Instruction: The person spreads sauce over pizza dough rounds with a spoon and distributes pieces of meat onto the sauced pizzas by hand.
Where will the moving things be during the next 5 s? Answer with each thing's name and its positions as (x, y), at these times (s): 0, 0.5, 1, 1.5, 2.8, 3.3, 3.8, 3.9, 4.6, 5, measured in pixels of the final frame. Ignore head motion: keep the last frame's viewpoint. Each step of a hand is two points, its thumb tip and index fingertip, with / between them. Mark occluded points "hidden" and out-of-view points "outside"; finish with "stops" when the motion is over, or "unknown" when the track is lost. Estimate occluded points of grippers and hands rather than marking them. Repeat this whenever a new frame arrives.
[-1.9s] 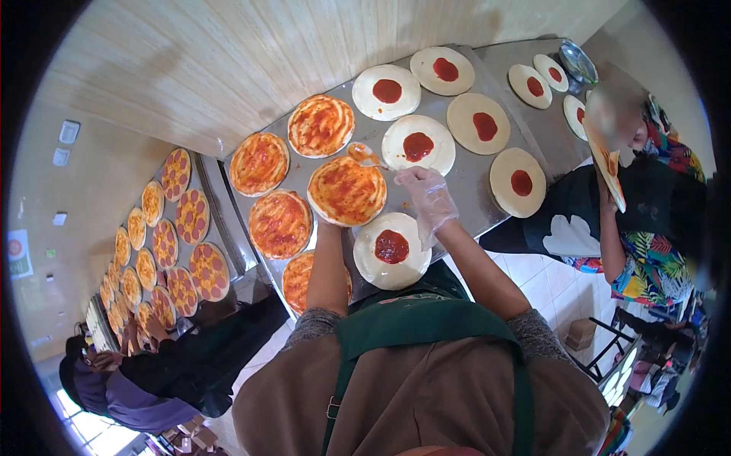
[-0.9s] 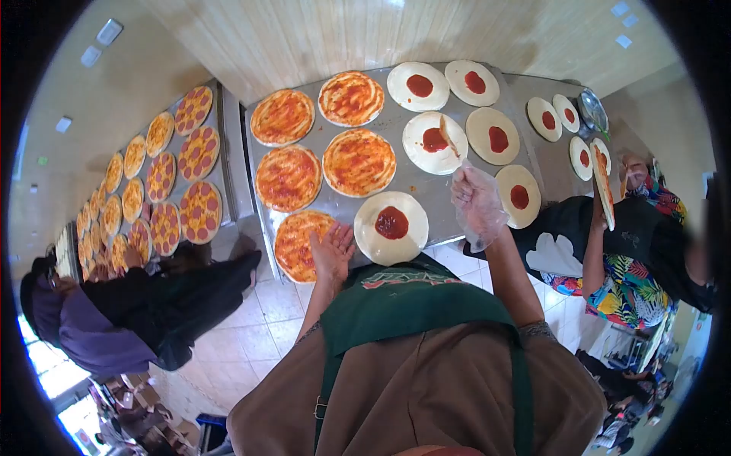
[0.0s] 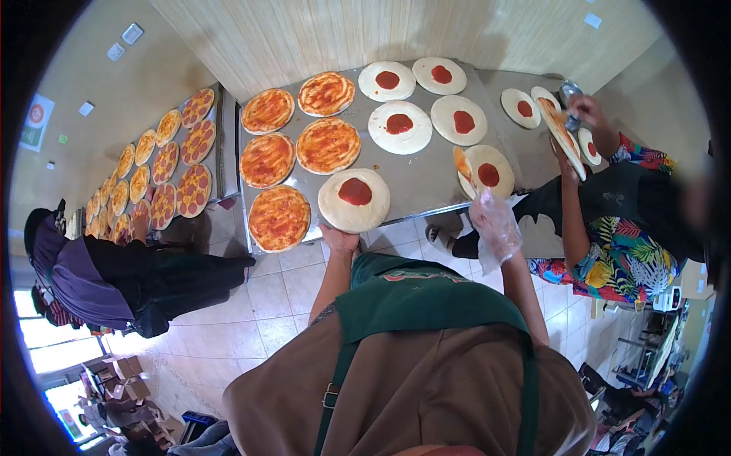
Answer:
pizza dough round with sauce: (354, 199) (374, 196) (381, 183) (358, 181) (355, 192) (363, 194) (370, 182) (372, 181) (332, 167) (307, 162)
sauce spoon: (466, 172) (454, 178) (400, 182) (395, 182) (382, 176) (364, 196) (367, 195) (366, 195) (370, 192) (345, 180)
left hand: (318, 219)/(341, 202) (345, 194)/(362, 183) (345, 187)/(363, 170) (323, 191)/(350, 170) (313, 197)/(342, 170) (321, 198)/(349, 169) (324, 185)/(354, 156) (327, 183)/(359, 155) (295, 182)/(318, 151) (285, 188)/(307, 148)
right hand: (485, 194)/(478, 212) (471, 197)/(472, 209) (429, 191)/(444, 201) (412, 187)/(423, 189) (399, 178)/(410, 175) (397, 194)/(398, 184) (397, 195)/(402, 192) (395, 198)/(400, 193) (398, 190)/(403, 184) (381, 184)/(384, 176)

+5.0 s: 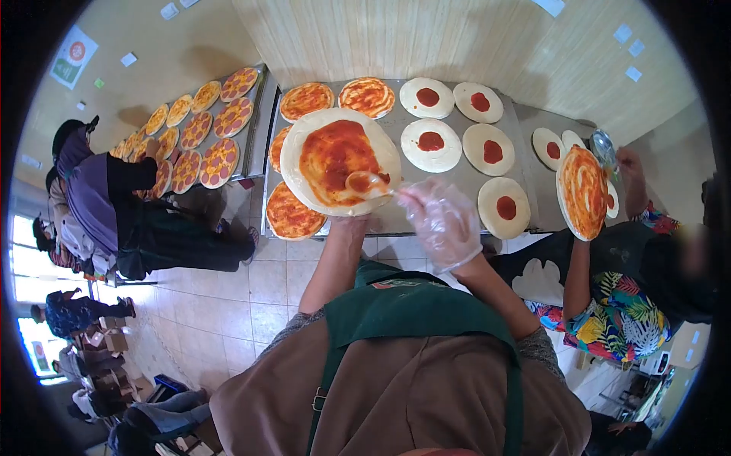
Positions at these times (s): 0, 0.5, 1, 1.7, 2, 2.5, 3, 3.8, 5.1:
pizza dough round with sauce: (340, 162) (342, 158) (345, 166) hidden hidden hidden hidden (350, 179) (340, 178)
sauce spoon: (373, 187) (384, 182) (401, 157) (382, 149) (380, 141) (390, 159) (359, 131) (349, 138) (321, 200)
left hand: (314, 182)/(343, 149) (302, 169)/(329, 139) (301, 175)/(325, 147) unknown
right hand: (407, 198)/(411, 191) (416, 189)/(419, 184) (433, 169)/(436, 165) (409, 155)/(416, 154) (413, 151)/(418, 146) (425, 163)/(429, 164) (392, 138)/(399, 132) (366, 154)/(375, 150) (353, 207)/(356, 201)

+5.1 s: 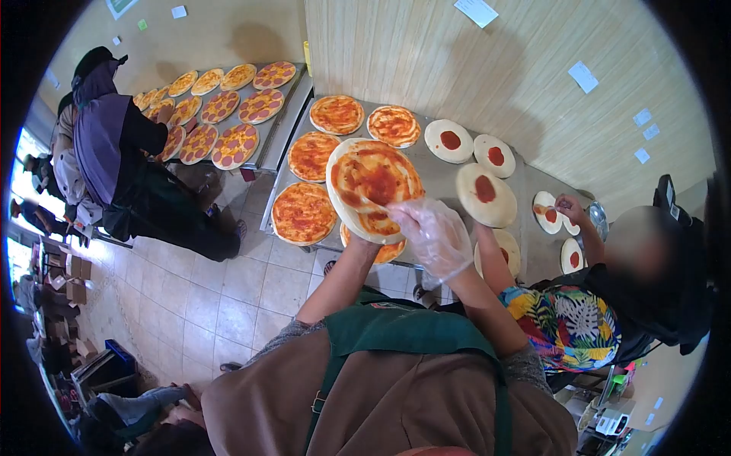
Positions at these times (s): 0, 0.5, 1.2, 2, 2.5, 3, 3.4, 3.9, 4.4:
sauce spoon: (369, 204) (398, 186) (405, 215) (401, 137) (397, 142) (398, 142) (423, 142) (425, 146) (435, 156)
left hand: (349, 185)/(375, 166) (343, 181)/(376, 161) (347, 174)/(380, 156) (369, 185)/(391, 167) (374, 183)/(390, 168) (367, 181)/(389, 166) unknown
right hand: (399, 218)/(399, 214) (425, 201)/(425, 198) (433, 221)/(433, 216) (430, 153)/(432, 147) (422, 158)/(423, 152) (422, 159)/(423, 158) (442, 151)/(446, 154) (444, 157)/(448, 161) (456, 167)/(460, 171)

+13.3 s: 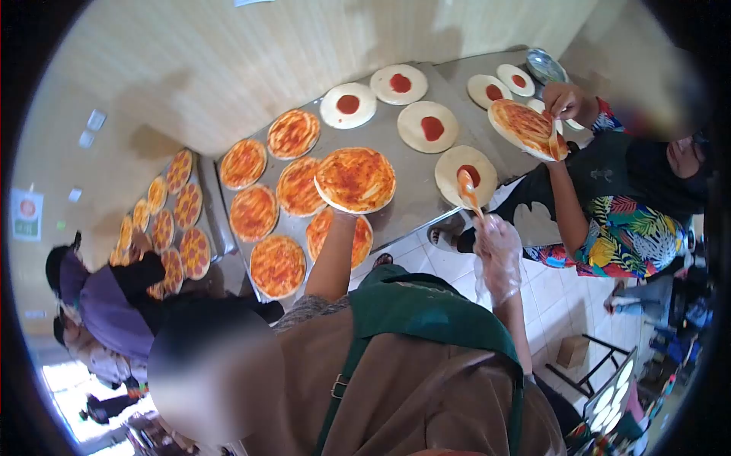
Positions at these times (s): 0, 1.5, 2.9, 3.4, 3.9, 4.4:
sauce spoon: (471, 195) (566, 332) (664, 228) (661, 165) (644, 139) (635, 139)
right hand: (487, 219)/(475, 225) (566, 349)/(559, 349) (662, 239)/(659, 237) (660, 172)/(658, 172) (643, 146)/(643, 147) (637, 132)/(635, 131)

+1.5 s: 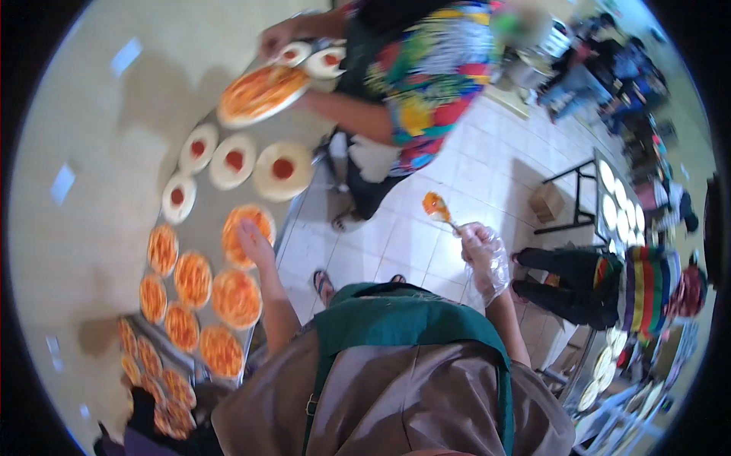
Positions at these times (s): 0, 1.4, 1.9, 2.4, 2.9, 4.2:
sauce spoon: (442, 214) (515, 37) outside outside (442, 2) hidden
left hand: (250, 222)/(246, 218) (415, 135)/(412, 145) (417, 109)/(418, 119) (392, 75)/(395, 82) (465, 74)/(474, 81) (469, 6)/(452, 17)
right hand: (465, 229)/(459, 235) (522, 47)/(518, 47) (477, 3)/(476, 4) (453, 0)/(454, 1) outside (430, 3)/(415, 4)

